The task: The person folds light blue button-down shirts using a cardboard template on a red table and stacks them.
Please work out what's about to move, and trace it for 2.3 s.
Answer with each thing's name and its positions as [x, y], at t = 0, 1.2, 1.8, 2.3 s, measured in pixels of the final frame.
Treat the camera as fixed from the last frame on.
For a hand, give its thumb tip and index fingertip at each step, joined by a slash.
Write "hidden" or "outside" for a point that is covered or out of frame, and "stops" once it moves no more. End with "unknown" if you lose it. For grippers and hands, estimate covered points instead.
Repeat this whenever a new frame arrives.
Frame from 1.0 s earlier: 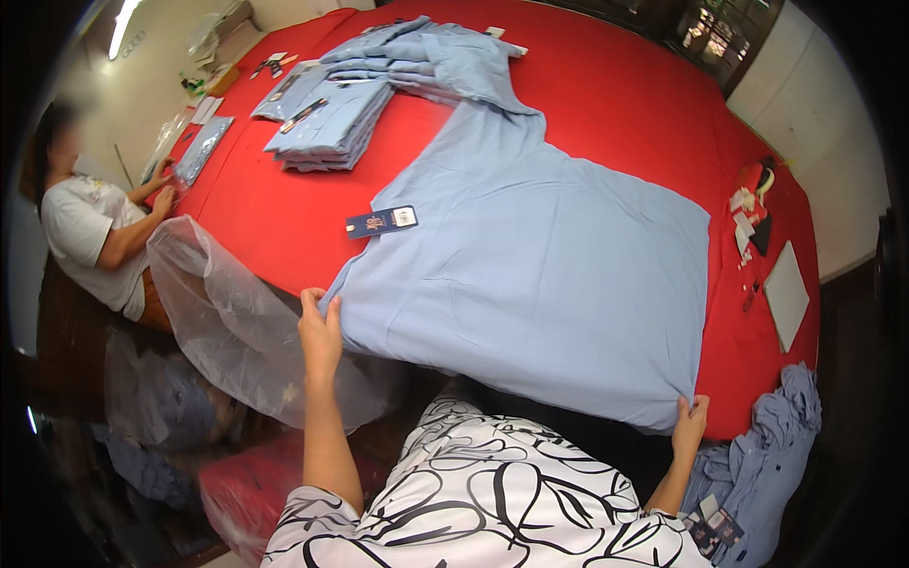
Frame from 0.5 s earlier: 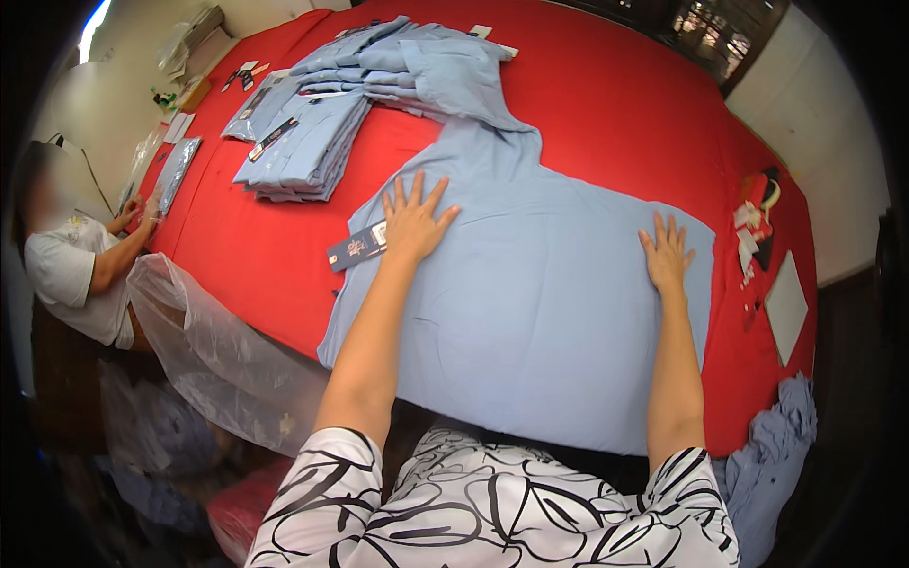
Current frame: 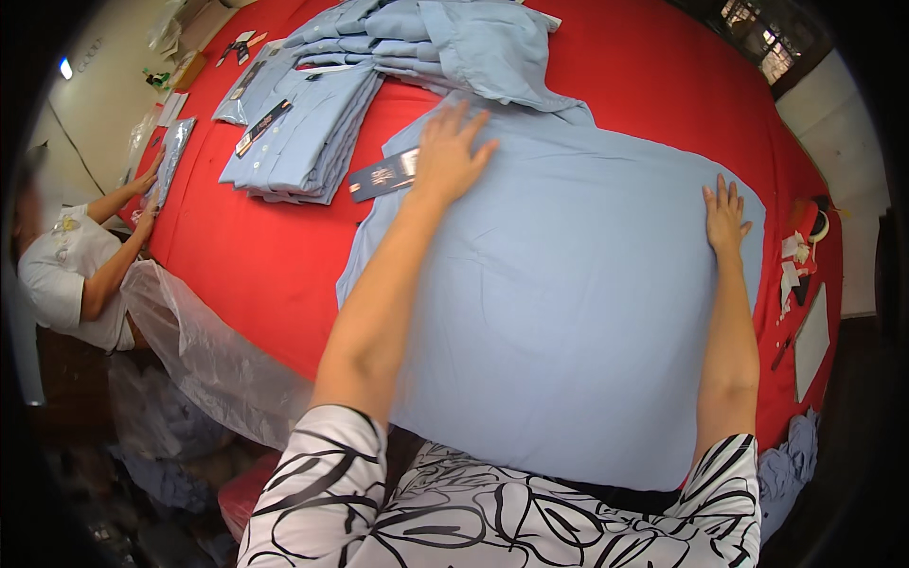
light blue button-down shirt: [547, 277] [579, 309] [596, 300] [568, 277]
left hand: [488, 147]/[478, 116] [345, 320]/[331, 292] [344, 306]/[334, 279] [419, 206]/[406, 175]

